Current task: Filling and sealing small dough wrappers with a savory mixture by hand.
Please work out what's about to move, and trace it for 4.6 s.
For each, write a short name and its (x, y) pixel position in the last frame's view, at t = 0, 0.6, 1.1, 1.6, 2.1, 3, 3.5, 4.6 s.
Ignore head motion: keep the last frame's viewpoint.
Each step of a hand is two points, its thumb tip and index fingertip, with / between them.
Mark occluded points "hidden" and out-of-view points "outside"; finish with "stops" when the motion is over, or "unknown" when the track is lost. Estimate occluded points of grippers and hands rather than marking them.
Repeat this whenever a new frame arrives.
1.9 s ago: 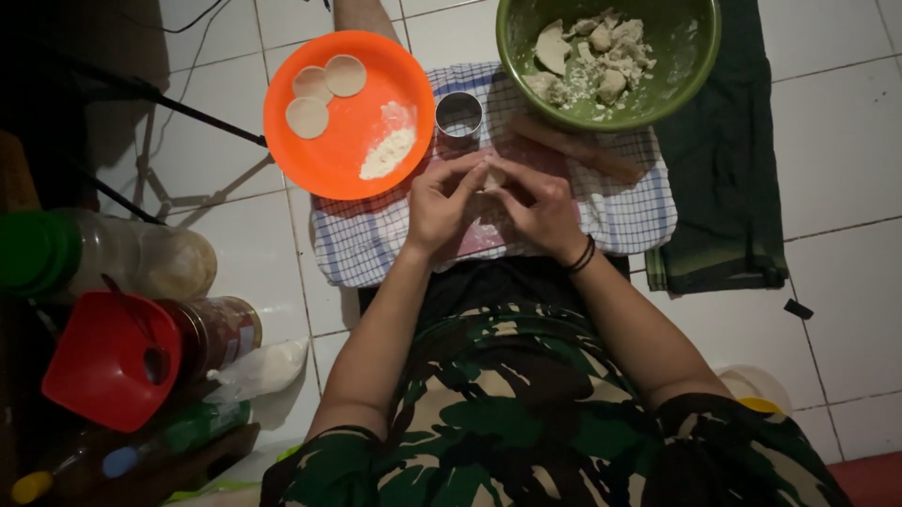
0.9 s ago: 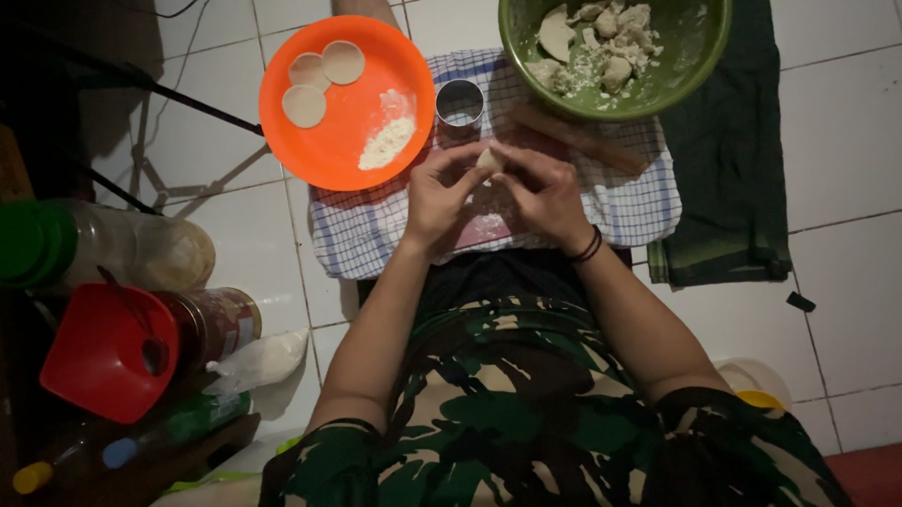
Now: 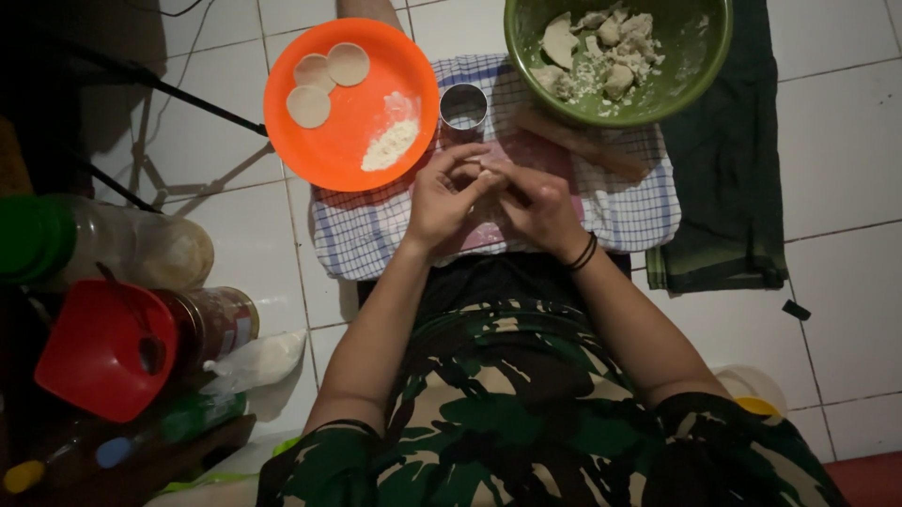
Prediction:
left hand: (499, 177)/(488, 142) (486, 165)/(476, 143) (502, 170)/(493, 154) (499, 178)/(491, 168) (493, 162)/(484, 146) (495, 160)/(483, 145) (490, 165)/(482, 162) (478, 157)/(475, 145)
right hand: (492, 190)/(486, 164) (491, 178)/(492, 161) (499, 172)/(497, 159) (497, 178)/(503, 176) (497, 174)/(502, 157) (500, 169)/(503, 160) (501, 175)/(503, 170) (563, 124)/(550, 139)

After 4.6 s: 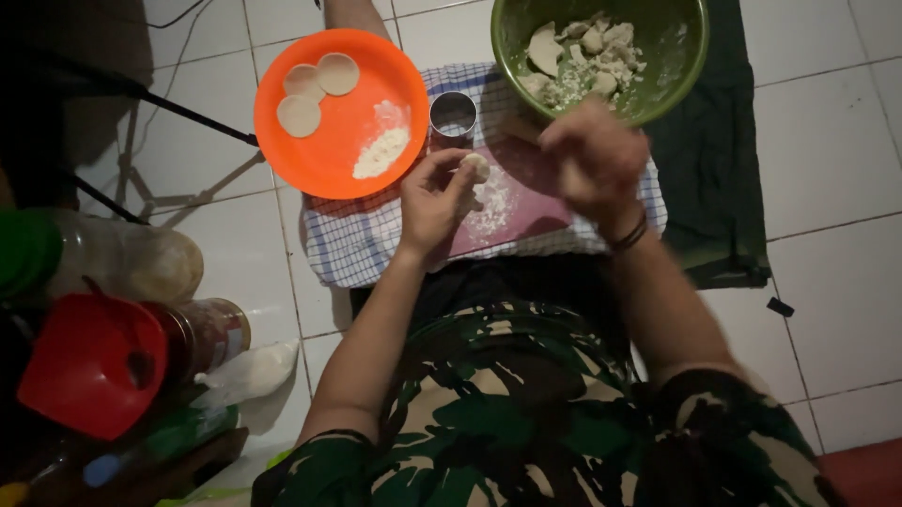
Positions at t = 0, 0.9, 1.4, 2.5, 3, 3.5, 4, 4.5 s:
right hand: (553, 129)/(541, 145) (593, 45)/(597, 43) (596, 56)/(595, 50) (589, 38)/(599, 44) (593, 43)/(597, 44) (585, 45)/(599, 56) (588, 44)/(597, 43) (600, 58)/(588, 57)

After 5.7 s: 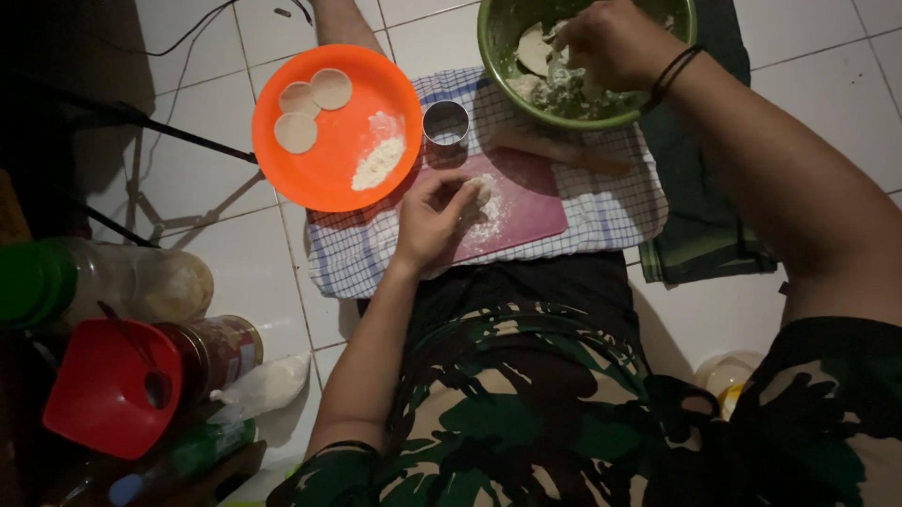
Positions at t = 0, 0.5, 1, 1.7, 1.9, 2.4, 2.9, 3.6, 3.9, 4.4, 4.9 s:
small white dough piece: (478, 190) (476, 188) (476, 188) (476, 188) (476, 190) (474, 187) (471, 181) (473, 186) (471, 185) (471, 182) (434, 179)
left hand: (472, 191)/(473, 179) (470, 190)/(471, 177) (469, 190)/(470, 176) (469, 190)/(472, 175) (469, 190)/(470, 176) (466, 185)/(468, 172) (464, 172)/(460, 164) (479, 188)/(470, 181) (463, 178)/(460, 171) (468, 183)/(459, 170) (426, 181)/(421, 175)
right hand: (584, 60)/(561, 47) (573, 49)/(563, 27) (570, 52)/(561, 32) (570, 23)/(560, 24) (568, 9)/(568, 16) (594, 24)/(574, 17) (463, 204)/(467, 162) (472, 196)/(476, 178) (463, 202)/(469, 166) (477, 194)/(482, 175) (443, 192)/(446, 174)

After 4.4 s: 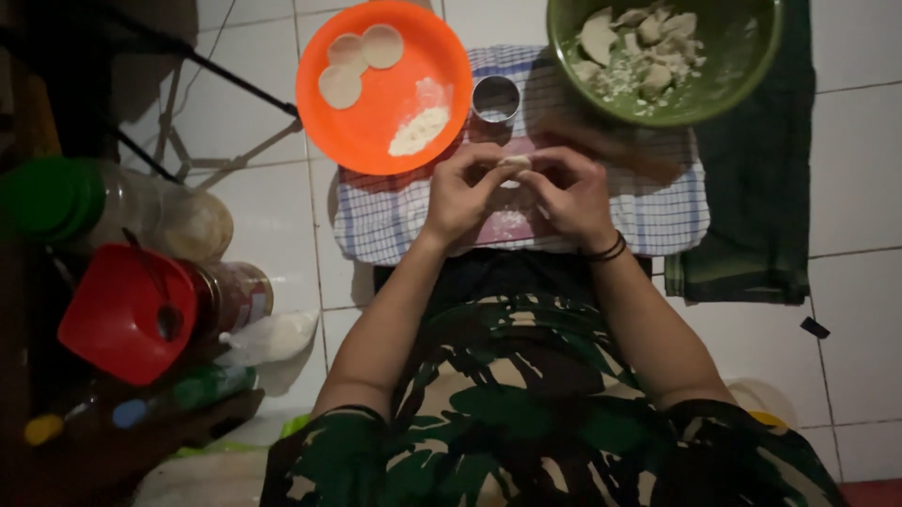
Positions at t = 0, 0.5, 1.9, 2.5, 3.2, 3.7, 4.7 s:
small white dough piece: (514, 165) (480, 154) (378, 110) (368, 95) (378, 125) (387, 135) (386, 107)
left hand: (511, 165)/(506, 150) (472, 155)/(469, 148) (345, 129)/(342, 106) (368, 103)/(357, 80) (375, 125)/(372, 123) (367, 138)/(376, 131) (376, 126)/(377, 116)
right hand: (517, 178)/(525, 160) (487, 169)/(493, 152) (379, 106)/(384, 98) (379, 85)/(376, 77) (394, 118)/(391, 115) (401, 131)/(403, 127) (405, 102)/(396, 89)

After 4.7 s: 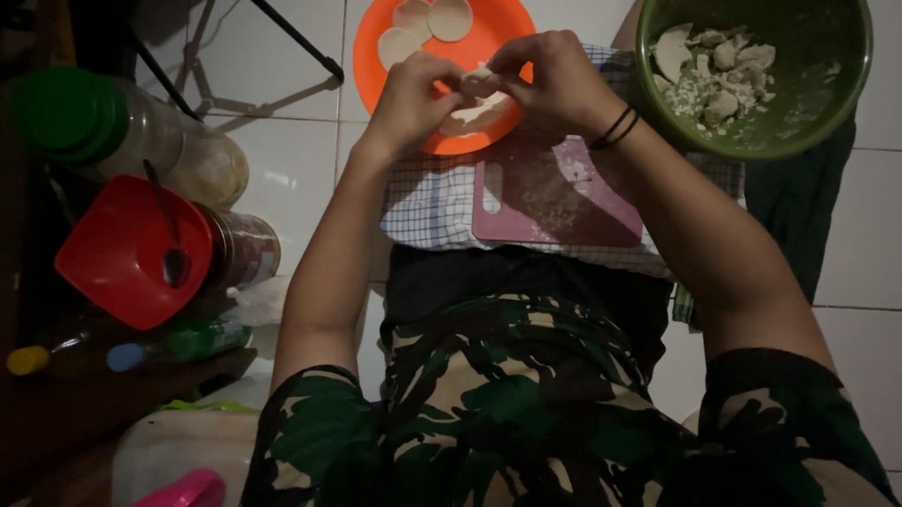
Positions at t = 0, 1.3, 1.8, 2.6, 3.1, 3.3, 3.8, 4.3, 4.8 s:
small white dough piece: (479, 83) (586, 172) (592, 181) (587, 166) (587, 172) (584, 179) (586, 175) (585, 164) (587, 159)
left hand: (463, 102)/(467, 91) (587, 172)/(587, 161) (585, 183)/(588, 177) (586, 177)/(586, 158) (584, 180)/(588, 156) (581, 183)/(584, 168) (587, 181)/(592, 163) (574, 169)/(576, 154) (571, 161)/(576, 149)
right hand: (501, 83)/(495, 67) (579, 190)/(595, 166) (585, 189)/(602, 173) (586, 182)/(597, 173) (589, 182)/(600, 167) (593, 184)/(593, 185) (581, 187)/(597, 169) (587, 174)/(602, 155) (580, 176)/(595, 151)

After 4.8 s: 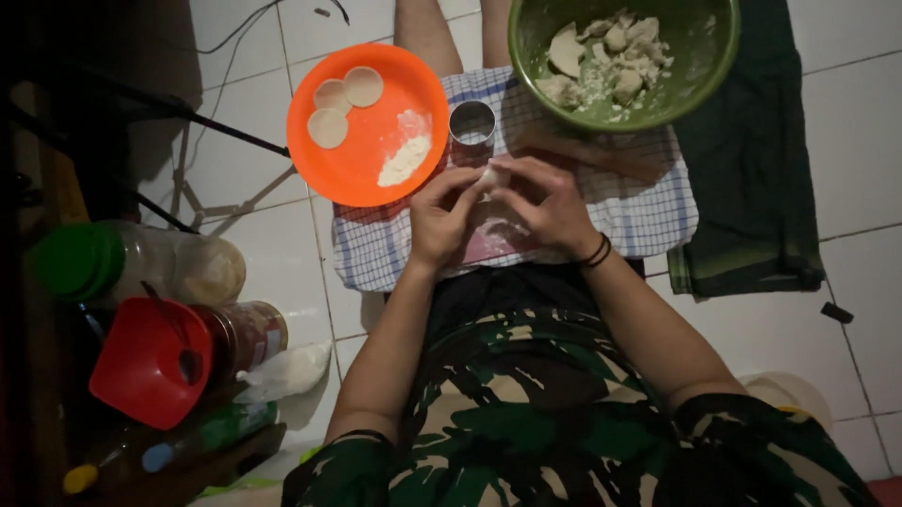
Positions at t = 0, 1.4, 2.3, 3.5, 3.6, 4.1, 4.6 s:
small white dough piece: (492, 176) (487, 180) (490, 188) (484, 194) stops
left hand: (482, 182)/(481, 170) (482, 192)/(477, 171) (489, 201)/(486, 180) (499, 208)/(491, 177) (498, 208)/(492, 176) (484, 192)/(482, 174) (484, 194)/(478, 170)
right hand: (490, 193)/(493, 168) (494, 194)/(497, 168) (496, 196)/(499, 189) (496, 195)/(497, 189) (497, 193)/(498, 188) (491, 201)/(494, 184) (486, 201)/(487, 173)

